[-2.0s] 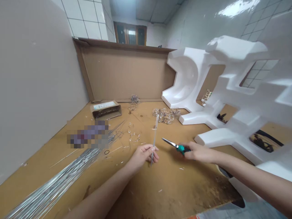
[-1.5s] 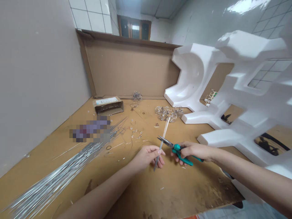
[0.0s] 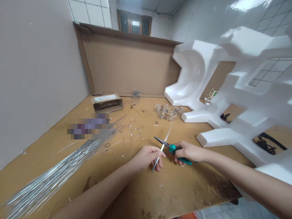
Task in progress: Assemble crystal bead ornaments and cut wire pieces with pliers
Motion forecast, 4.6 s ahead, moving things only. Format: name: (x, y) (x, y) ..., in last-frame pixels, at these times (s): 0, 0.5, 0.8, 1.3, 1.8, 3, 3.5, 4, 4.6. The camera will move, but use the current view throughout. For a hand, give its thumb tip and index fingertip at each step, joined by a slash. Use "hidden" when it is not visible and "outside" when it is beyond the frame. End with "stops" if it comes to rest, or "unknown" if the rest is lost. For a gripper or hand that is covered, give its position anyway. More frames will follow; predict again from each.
green-handled needle-nose pliers: (173, 149) (172, 149) (172, 149) (168, 147) (170, 147) (176, 138) stops
small bunch of silver wires: (162, 149) (163, 147) (163, 148) (157, 149) (149, 143) (153, 144) (156, 143) (159, 140) (156, 142)
left hand: (164, 152)/(165, 158) (164, 152)/(163, 158) (164, 153)/(163, 158) (162, 148)/(163, 152) (156, 138)/(157, 141) (154, 138)/(160, 139) (157, 140)/(159, 137) (159, 141)/(159, 147) (159, 142)/(157, 147)
right hand: (176, 157)/(174, 158) (168, 152)/(172, 155) (167, 152)/(172, 155) (166, 149)/(168, 151) (170, 150)/(171, 151) (157, 149)/(154, 152) (154, 150)/(158, 158) (157, 145)/(156, 152) (156, 147)/(154, 153)

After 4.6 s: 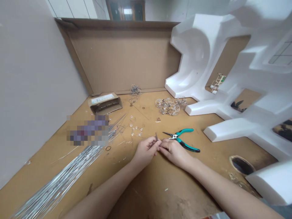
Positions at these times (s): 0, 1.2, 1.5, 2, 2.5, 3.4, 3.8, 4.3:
green-handled needle-nose pliers: (179, 137) (179, 137) (179, 137) (179, 138) (178, 137) (172, 141) stops
left hand: (161, 142)/(159, 147) (161, 140)/(166, 141) (158, 136)/(160, 139) (161, 140)/(163, 141) (161, 140)/(162, 142) (159, 139)/(161, 143) (162, 143)/(164, 147) (162, 145)/(165, 147)
right hand: (158, 147)/(157, 153) (157, 150)/(157, 155) (158, 149)/(158, 154) (191, 154)/(179, 132) (188, 143)/(178, 131) (183, 154)/(171, 145) (180, 150)/(170, 144) (180, 150)/(172, 146)

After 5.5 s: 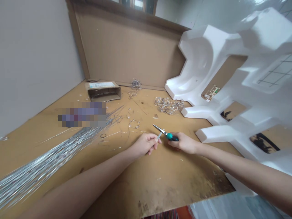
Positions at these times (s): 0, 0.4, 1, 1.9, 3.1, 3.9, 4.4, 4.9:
green-handled needle-nose pliers: (170, 136) (169, 136) (170, 136) (168, 132) (168, 129) (176, 123) (168, 125) (167, 127)
small bunch of silver wires: (158, 138) (157, 138) (157, 139) (155, 137) (153, 133) (157, 129) (152, 128) (154, 128)
left hand: (159, 139)/(161, 143) (159, 140)/(160, 143) (159, 141)/(160, 144) (158, 137)/(158, 141) (154, 132)/(153, 136) (150, 130)/(152, 127) (144, 126)/(151, 126) (156, 128)/(158, 130)
right hand: (169, 142)/(172, 143) (171, 142)/(172, 143) (167, 141)/(170, 142) (166, 137)/(167, 137) (166, 132)/(167, 133) (173, 125)/(175, 127) (166, 127)/(168, 129) (164, 129)/(166, 131)

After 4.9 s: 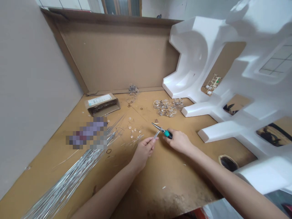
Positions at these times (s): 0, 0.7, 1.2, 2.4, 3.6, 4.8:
green-handled needle-nose pliers: (167, 134) (176, 131) (181, 133) (181, 133) (179, 139) (174, 141)
small bunch of silver wires: (154, 137) (152, 135) (162, 144) (165, 150) (157, 140) (161, 147)
left hand: (156, 139)/(158, 140) (153, 140)/(156, 142) (162, 146)/(166, 150) (165, 153)/(168, 154) (158, 144)/(158, 145) (162, 150)/(161, 153)
right hand: (164, 137)/(167, 138) (175, 137)/(175, 131) (164, 140)/(163, 145) (165, 148)/(165, 156) (183, 148)/(175, 143) (178, 148)/(176, 148)

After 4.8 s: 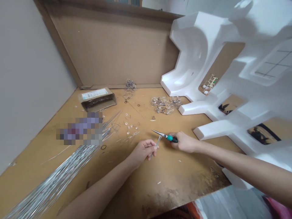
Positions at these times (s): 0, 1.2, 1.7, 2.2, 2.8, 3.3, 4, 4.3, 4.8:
green-handled needle-nose pliers: (170, 138) (168, 142) (168, 141) (174, 132) (176, 131) (179, 129) stops
small bunch of silver wires: (157, 144) (157, 143) (157, 144) (157, 144) (144, 135) (149, 135) (155, 136) (159, 130) (159, 135)
left hand: (159, 147)/(157, 149) (159, 146)/(160, 148) (158, 147)/(159, 149) (159, 146)/(160, 149) (145, 138)/(142, 143) (151, 146)/(144, 141) (156, 138)/(154, 139) (160, 136)/(158, 135) (159, 139)/(160, 142)
right hand: (174, 144)/(172, 144) (169, 148)/(166, 145) (167, 145)/(166, 144) (170, 138)/(174, 141) (173, 135)/(175, 128) (175, 130)/(173, 124) (167, 135)/(164, 133) (160, 132)/(159, 132) (160, 135)/(160, 138)

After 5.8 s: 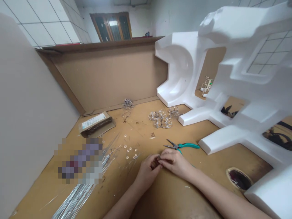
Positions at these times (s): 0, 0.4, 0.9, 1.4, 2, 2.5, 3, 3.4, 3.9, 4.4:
small bunch of silver wires: (159, 159) (160, 156) (159, 158) (162, 155) (161, 159) (163, 158) (155, 151) (164, 150) (167, 148) (160, 164)
left hand: (162, 164)/(163, 161) (157, 162)/(161, 155) (159, 160)/(162, 161) (156, 156)/(160, 159) (162, 163)/(164, 170) (163, 165)/(165, 170) (158, 155)/(157, 160) (165, 154)/(165, 160) (128, 147)/(129, 148) (160, 159)/(156, 162)
right hand: (160, 161)/(158, 163) (160, 159)/(159, 164) (160, 161)/(159, 167) (162, 153)/(161, 157) (160, 157)/(163, 163) (163, 152)/(160, 155) (164, 147)/(161, 152) (165, 149)/(163, 153) (166, 146)/(164, 148) (159, 165)/(158, 170)

